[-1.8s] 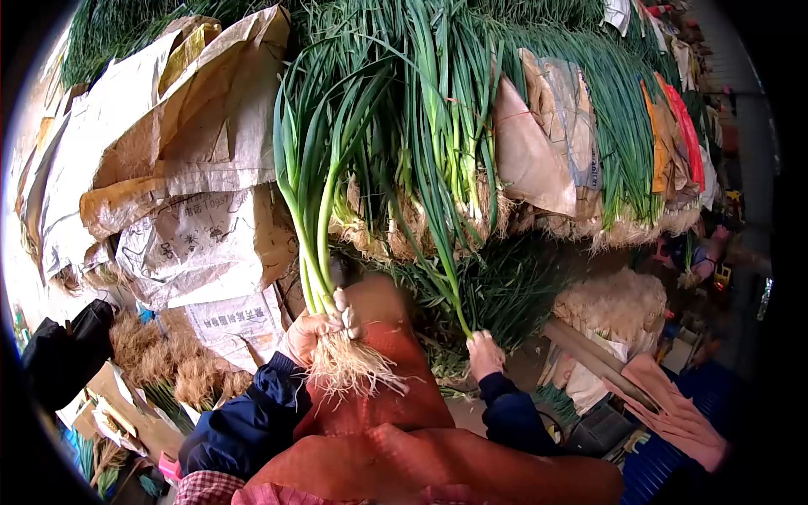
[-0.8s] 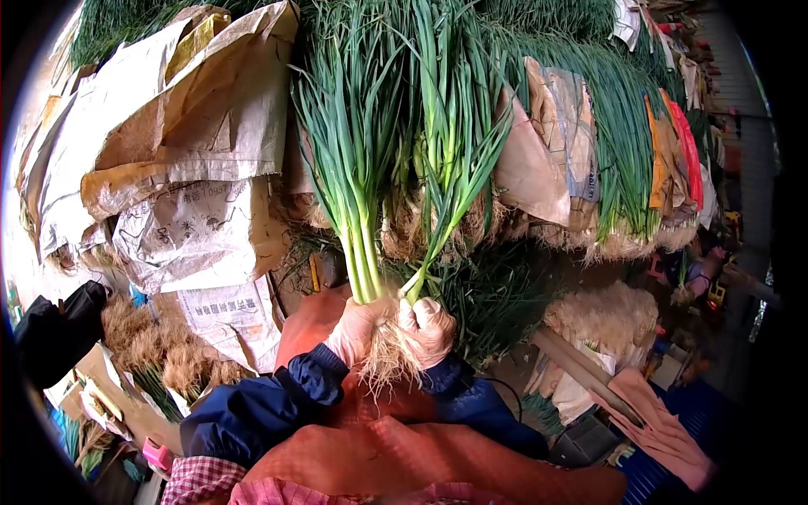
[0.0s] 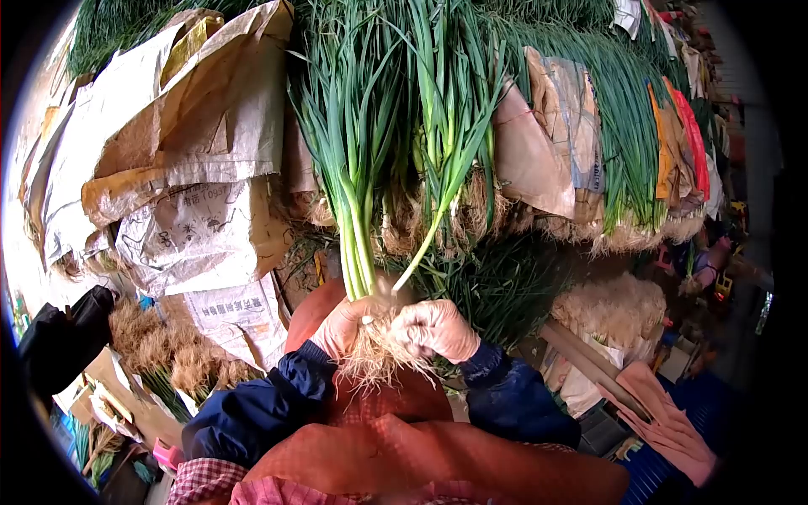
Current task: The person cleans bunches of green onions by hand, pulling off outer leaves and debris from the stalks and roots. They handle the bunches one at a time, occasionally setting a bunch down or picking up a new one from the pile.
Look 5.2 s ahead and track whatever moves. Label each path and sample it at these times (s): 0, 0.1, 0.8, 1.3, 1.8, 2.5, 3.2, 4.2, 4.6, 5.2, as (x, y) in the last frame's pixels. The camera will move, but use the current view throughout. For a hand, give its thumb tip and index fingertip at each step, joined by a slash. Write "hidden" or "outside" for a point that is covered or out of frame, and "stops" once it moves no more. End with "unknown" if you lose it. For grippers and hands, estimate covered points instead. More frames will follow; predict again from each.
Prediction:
bunch of green onions: (353, 208) (348, 207) (339, 194) (328, 207) (319, 206) (350, 234) (327, 227) (341, 231) (336, 227) (259, 212)
left hand: (380, 306)/(386, 291) (368, 299)/(377, 294) (357, 307)/(366, 286) (355, 310)/(362, 290) (353, 312)/(362, 292) (387, 331)/(386, 313) (362, 333)/(370, 300) (368, 323)/(372, 308) (348, 312)/(364, 308) (298, 306)/(306, 282)
right hand: (402, 335)/(393, 334) (412, 371)/(406, 373) (438, 191)/(442, 201) (447, 212)/(447, 214) (446, 253)/(441, 242) (426, 322)/(424, 329) (449, 330)/(465, 323) (380, 286)/(384, 292) (406, 308)/(408, 294) (452, 324)/(454, 319)

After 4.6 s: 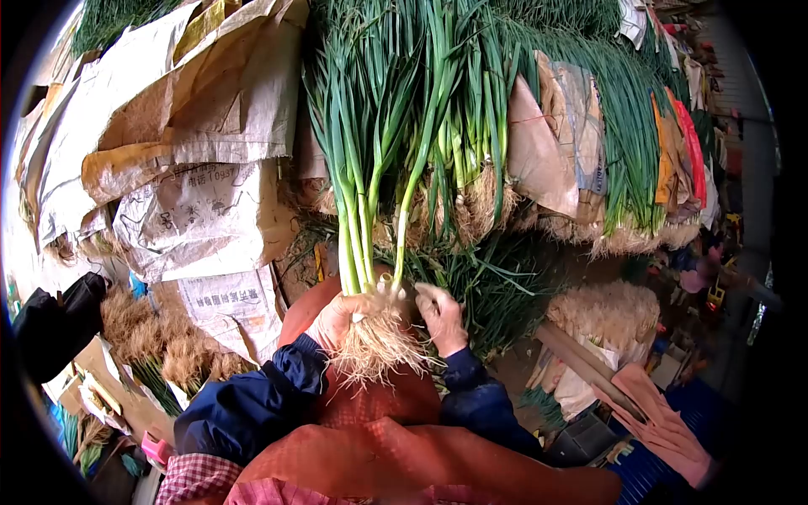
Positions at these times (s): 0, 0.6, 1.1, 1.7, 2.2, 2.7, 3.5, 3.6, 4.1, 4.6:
bunch of green onions: (357, 208) (278, 189) (302, 196) (298, 196) (333, 192) (330, 211) (293, 209) (297, 208) (281, 203) (291, 204)
left hand: (366, 297)/(382, 293) (315, 289)/(322, 265) (336, 291)/(344, 269) (341, 294)/(343, 272) (369, 283)/(377, 269) (364, 314)/(367, 304) (322, 304)/(331, 281) (324, 305)/(332, 284) (314, 306)/(324, 278) (323, 303)/(332, 277)
right hand: (421, 296)/(422, 283) (463, 316)/(464, 311) (462, 180)/(454, 174) (447, 185)/(442, 175) (454, 260)/(448, 281) (377, 206)/(364, 208) (401, 259)/(429, 226) (373, 222)/(414, 194) (480, 200)/(477, 189) (399, 190)/(411, 173)

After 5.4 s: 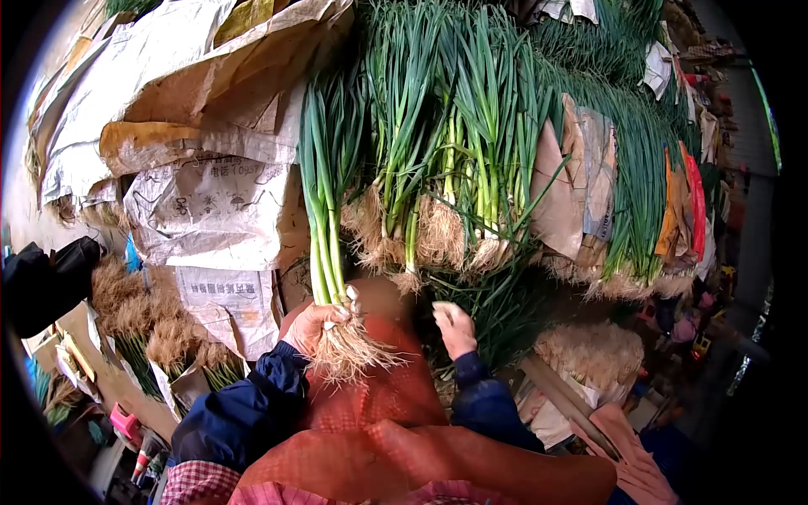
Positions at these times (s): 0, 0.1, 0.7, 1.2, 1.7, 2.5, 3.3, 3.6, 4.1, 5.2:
bunch of green onions: (324, 221) (330, 218) (331, 219) (341, 228) (366, 235) (373, 223) (355, 228) (360, 237) (347, 235) (363, 231)
left hand: (341, 318)/(354, 296) (346, 318)/(357, 296) (351, 318)/(362, 297) (368, 312)/(375, 296) (382, 326)/(394, 318) (378, 325)/(386, 312) (364, 327)/(371, 314) (365, 333)/(374, 318) (354, 336)/(364, 321) (373, 331)/(380, 312)
right hand: (439, 313)/(438, 306) (395, 237)/(403, 230) (392, 200)/(406, 198) (379, 259)/(386, 263) (428, 310)/(422, 311) (402, 317)/(412, 305) (489, 329)/(485, 323) (399, 308)/(404, 281) (419, 308)/(411, 299) (399, 302)/(402, 303)

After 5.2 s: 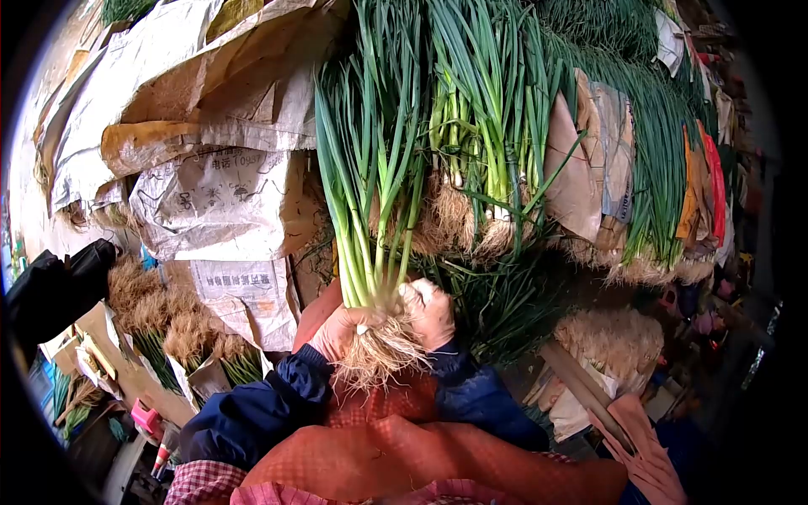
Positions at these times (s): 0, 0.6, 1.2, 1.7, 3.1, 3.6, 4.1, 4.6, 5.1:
bunch of green onions: (364, 215) (352, 218) (367, 228) (307, 262) (392, 198) (395, 208) (387, 212) (396, 215) (379, 213)
left hand: (375, 321)/(384, 300) (355, 323)/(367, 310) (366, 333)/(376, 324) (287, 404)/(299, 375) (424, 300)/(426, 282) (423, 299)/(422, 287) (409, 292)/(411, 280) (416, 305)/(418, 285) (399, 306)/(410, 289)
right hand: (403, 290)/(407, 290) (414, 244)/(400, 240) (467, 301)/(449, 298) (390, 176)/(373, 172) (450, 228)/(457, 234) (467, 248)/(461, 250) (461, 324)/(459, 318) (445, 357)/(444, 359) (419, 257)/(420, 252)

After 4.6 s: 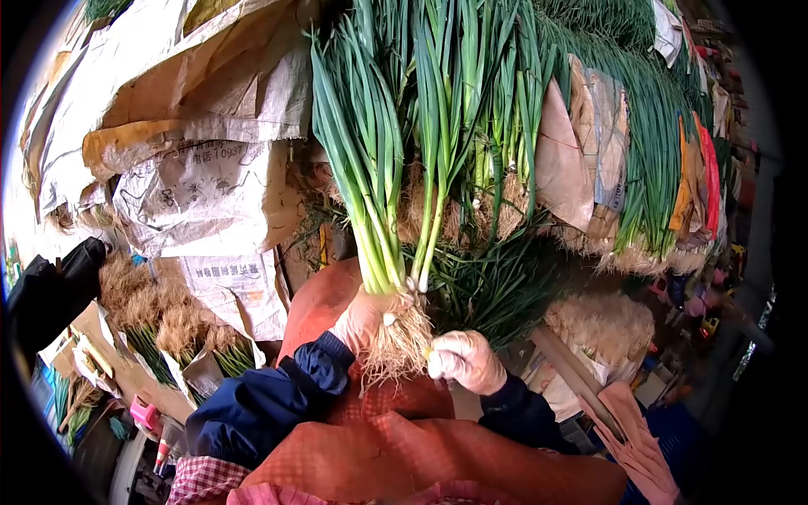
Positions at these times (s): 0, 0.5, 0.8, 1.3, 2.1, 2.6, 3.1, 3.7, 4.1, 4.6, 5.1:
bunch of green onions: (379, 208) (361, 207) (372, 211) (377, 202) (339, 198) (368, 199) (370, 207) (365, 204) (361, 206) (356, 203) (352, 199)
left hand: (401, 300)/(403, 280) (383, 304)/(394, 285) (394, 299)/(398, 280) (395, 299)/(403, 286) (360, 301)/(373, 289) (387, 297)/(391, 283) (387, 312)/(392, 289) (377, 310)/(383, 288) (362, 312)/(370, 295) (345, 300)/(354, 291) (345, 300)/(357, 290)
right hand: (430, 357)/(429, 357) (403, 252)/(404, 246) (419, 255)/(417, 266) (410, 261)/(407, 257) (442, 234)/(423, 228) (468, 293)/(466, 290) (420, 207)/(434, 206) (461, 271)/(460, 275) (412, 223)/(415, 228) (439, 287)/(452, 265) (425, 305)/(433, 299)

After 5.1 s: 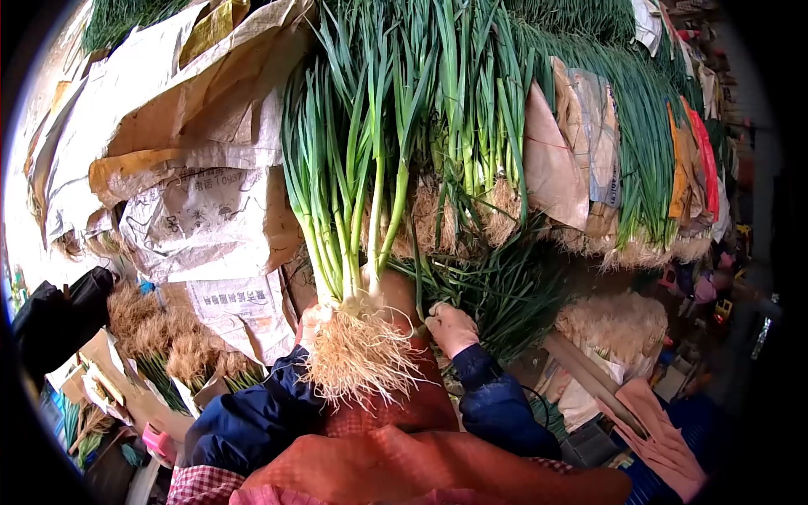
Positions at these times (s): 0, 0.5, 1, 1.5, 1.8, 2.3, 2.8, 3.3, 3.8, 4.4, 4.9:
bunch of green onions: (346, 215) (359, 227) (361, 225) (357, 223) (357, 221) (347, 224) (364, 217) (350, 211) (338, 209) (360, 222) (358, 227)
left hand: (344, 312)/(356, 303) (355, 319)/(368, 310) (369, 317)/(381, 307) (345, 314)/(355, 301) (365, 320)/(379, 308) (355, 313)/(372, 300) (367, 313)/(379, 303) (356, 316)/(367, 300) (349, 319)/(360, 309) (374, 317)/(398, 298) (338, 317)/(351, 306)
right hand: (425, 314)/(434, 309) (410, 197)/(426, 194) (439, 263)/(430, 262) (455, 314)/(450, 299) (393, 269)/(407, 266) (445, 236)/(445, 244) (416, 298)/(425, 305) (439, 282)/(440, 252) (505, 213)/(510, 203) (438, 253)/(426, 264) (419, 259)/(411, 256)

